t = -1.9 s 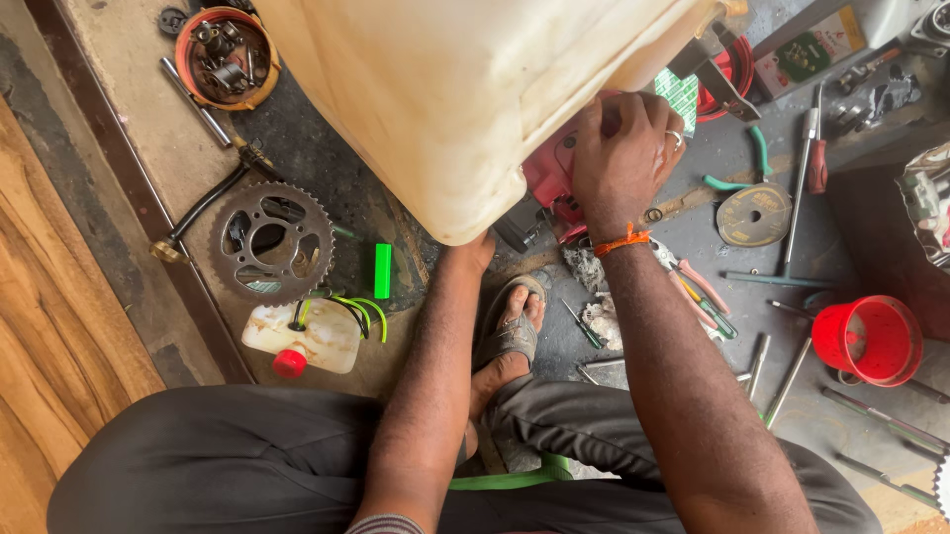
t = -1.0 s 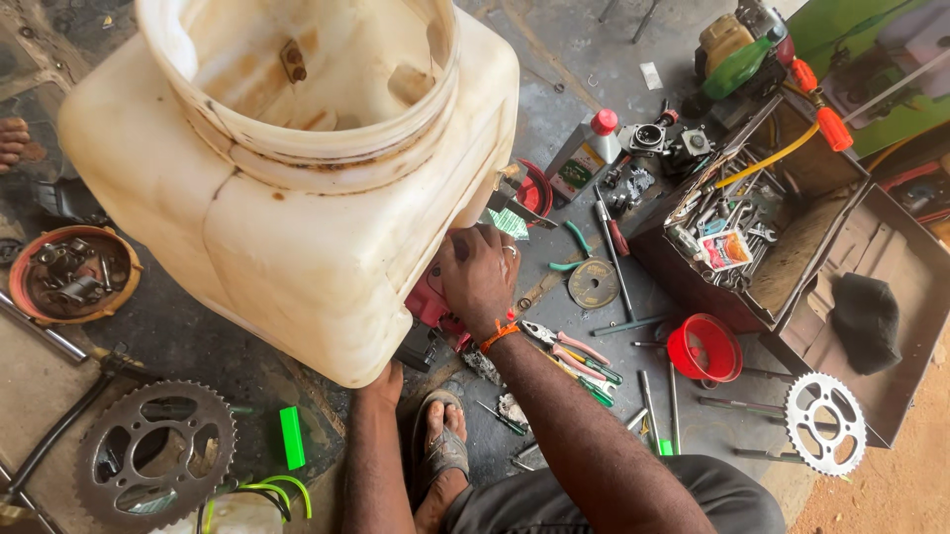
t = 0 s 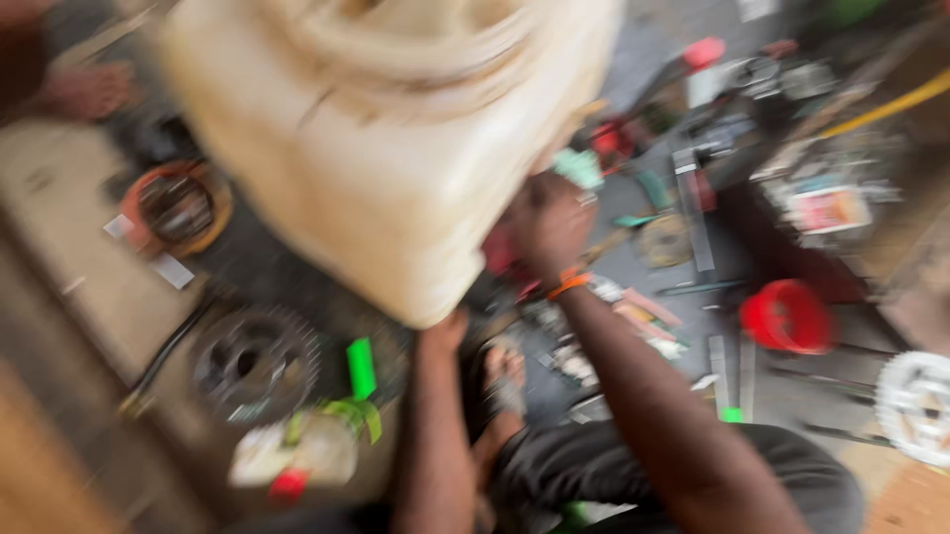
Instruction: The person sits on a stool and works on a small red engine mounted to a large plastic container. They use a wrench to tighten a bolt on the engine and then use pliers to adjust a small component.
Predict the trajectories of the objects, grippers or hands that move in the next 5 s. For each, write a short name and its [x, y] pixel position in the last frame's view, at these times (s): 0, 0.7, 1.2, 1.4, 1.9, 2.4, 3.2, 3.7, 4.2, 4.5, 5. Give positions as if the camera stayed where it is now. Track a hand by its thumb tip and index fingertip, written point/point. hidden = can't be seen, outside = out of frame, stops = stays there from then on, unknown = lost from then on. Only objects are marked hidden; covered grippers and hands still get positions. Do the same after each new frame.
left hand: [458, 304]/[450, 269] [437, 270]/[435, 256] [435, 281]/[436, 269] [430, 277]/[438, 263] [440, 262]/[438, 240] [441, 271]/[448, 253] [447, 270]/[459, 259] [506, 317]/[466, 291] [524, 309]/[461, 277] [522, 304]/[463, 274] [507, 295]/[479, 284]
right hand: [519, 188]/[525, 195] [523, 181]/[535, 185] [522, 185]/[532, 189] [521, 186]/[534, 190] [528, 190]/[538, 189] [527, 198]/[536, 187] [516, 213]/[540, 187] [516, 220]/[530, 194] [526, 239]/[529, 206] [541, 250]/[536, 224] [525, 292]/[515, 263]

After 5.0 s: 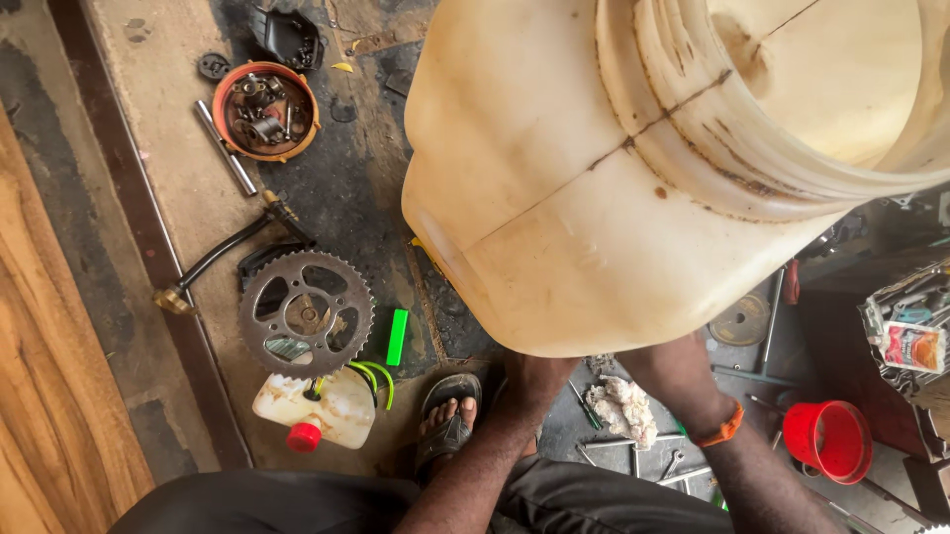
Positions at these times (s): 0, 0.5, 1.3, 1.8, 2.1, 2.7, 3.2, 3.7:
left hand: [586, 321]/[561, 299] [593, 324]/[564, 301] [601, 323]/[555, 287] [508, 319]/[500, 307] [464, 243]/[451, 239] [448, 260]/[438, 252] [424, 246]/[430, 248] [426, 226]/[429, 230]
right hand: [613, 328]/[614, 295] [577, 344]/[579, 293] [562, 346]/[567, 305] [562, 337]/[566, 295] [555, 340]/[559, 305] [574, 339]/[575, 321] [787, 525]/[805, 492] [805, 533]/outside

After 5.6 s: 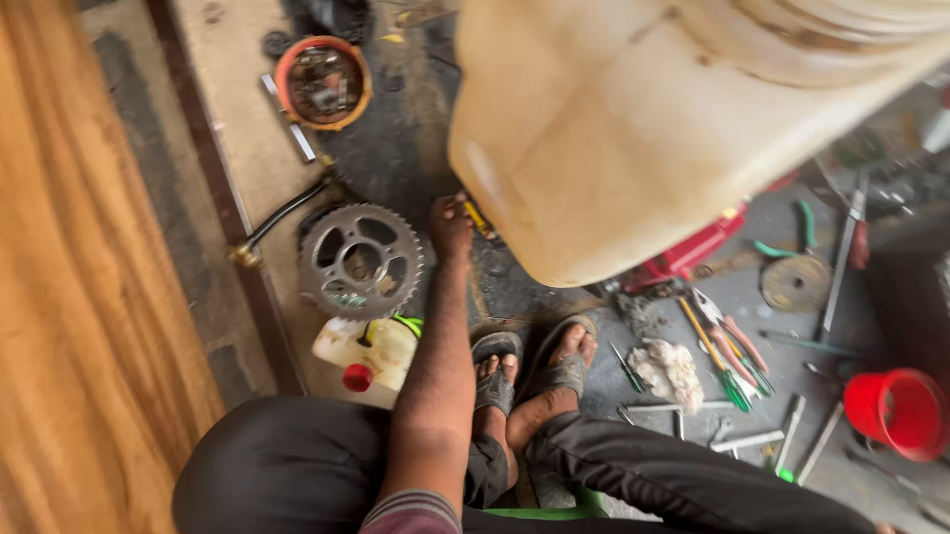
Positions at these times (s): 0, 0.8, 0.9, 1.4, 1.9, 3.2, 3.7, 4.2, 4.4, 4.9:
left hand: [459, 195]/[461, 202] [492, 213]/[483, 191] [500, 216]/[491, 185] [507, 227]/[470, 178] [486, 229]/[459, 201] [460, 197]/[460, 202] [450, 210]/[452, 221] [544, 221]/[547, 208] [552, 208]/[571, 192] [560, 208]/[573, 192]

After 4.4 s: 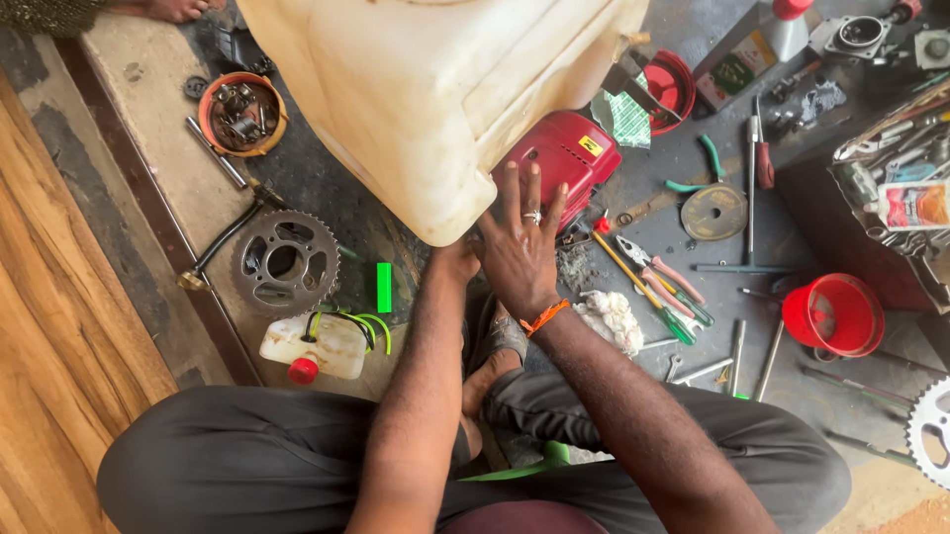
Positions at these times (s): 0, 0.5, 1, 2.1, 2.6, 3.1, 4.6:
crumpled white rag: [610, 319] [610, 319] [610, 319] [610, 319] [610, 319] [610, 319] [579, 309]
left hand: [453, 193]/[474, 177] [460, 191]/[475, 176] [459, 203]/[482, 190] [469, 215]/[489, 202] [483, 221]/[502, 211] [475, 213]/[493, 199] [549, 291]/[551, 313]
right hand: [477, 244]/[477, 191] [474, 252]/[475, 203] [473, 252]/[470, 211] [479, 252]/[472, 216] [471, 259]/[473, 223] [494, 260]/[508, 215] [597, 322]/[598, 307]

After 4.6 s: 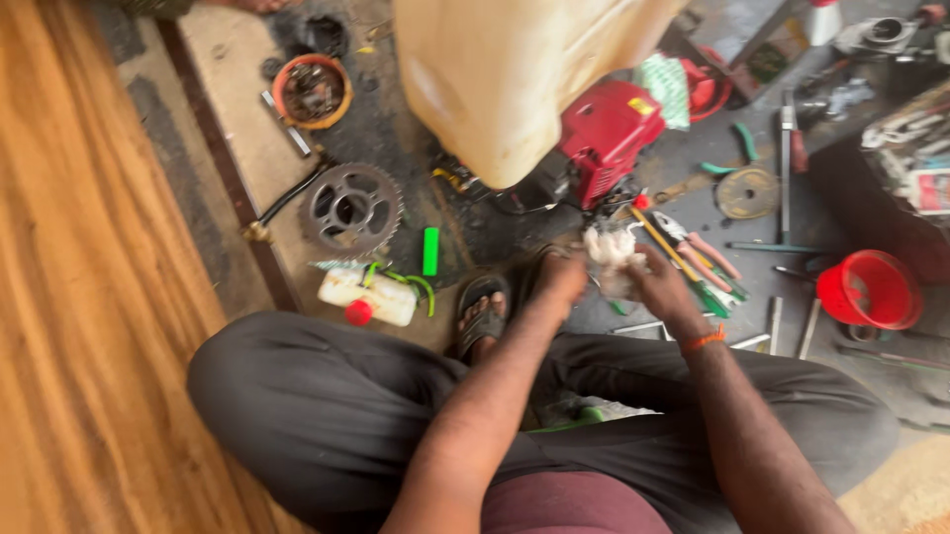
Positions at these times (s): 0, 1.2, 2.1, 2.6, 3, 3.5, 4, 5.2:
pink-handled pliers: [698, 252] [695, 230] [620, 291] [492, 286] [488, 279] [483, 278] [484, 277] [484, 286]
small white fuel tank with red cap and green hoses: [368, 294] [368, 294] [377, 280] [380, 285] [379, 285] [380, 283] [383, 281] [377, 289]
left hand: [580, 245]/[581, 269] [451, 290]/[447, 285] [469, 256]/[467, 254] [471, 252]/[469, 249] [475, 249]/[471, 246] [479, 248]/[475, 247] [481, 250]/[476, 245] [468, 210]/[510, 224]
right hand: [629, 270]/[629, 258] [699, 253]/[716, 249] [620, 269]/[607, 282] [495, 290]/[488, 284] [490, 282]/[488, 276] [487, 283]/[485, 277] [486, 280]/[486, 280] [508, 286]/[490, 278]

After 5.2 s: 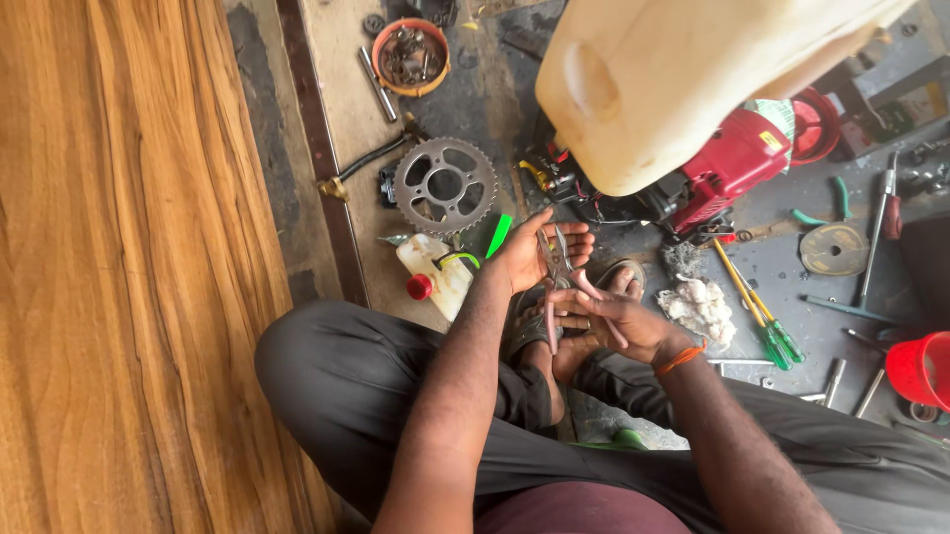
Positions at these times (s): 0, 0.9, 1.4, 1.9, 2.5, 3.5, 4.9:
pink-handled pliers: [567, 289] [748, 323] stops
left hand: [546, 206]/[586, 229] [629, 290]/[631, 273] [629, 261]/[631, 268] [651, 237]/[657, 242] [659, 245]/[665, 245] [652, 245]/[657, 246] [653, 230]/[652, 238]
right hand: [586, 294]/[560, 281] [656, 309]/[660, 283] [664, 286]/[665, 279] [695, 259]/[703, 254] [690, 244]/[694, 239] [683, 248]/[684, 242] [689, 244]/[693, 238]

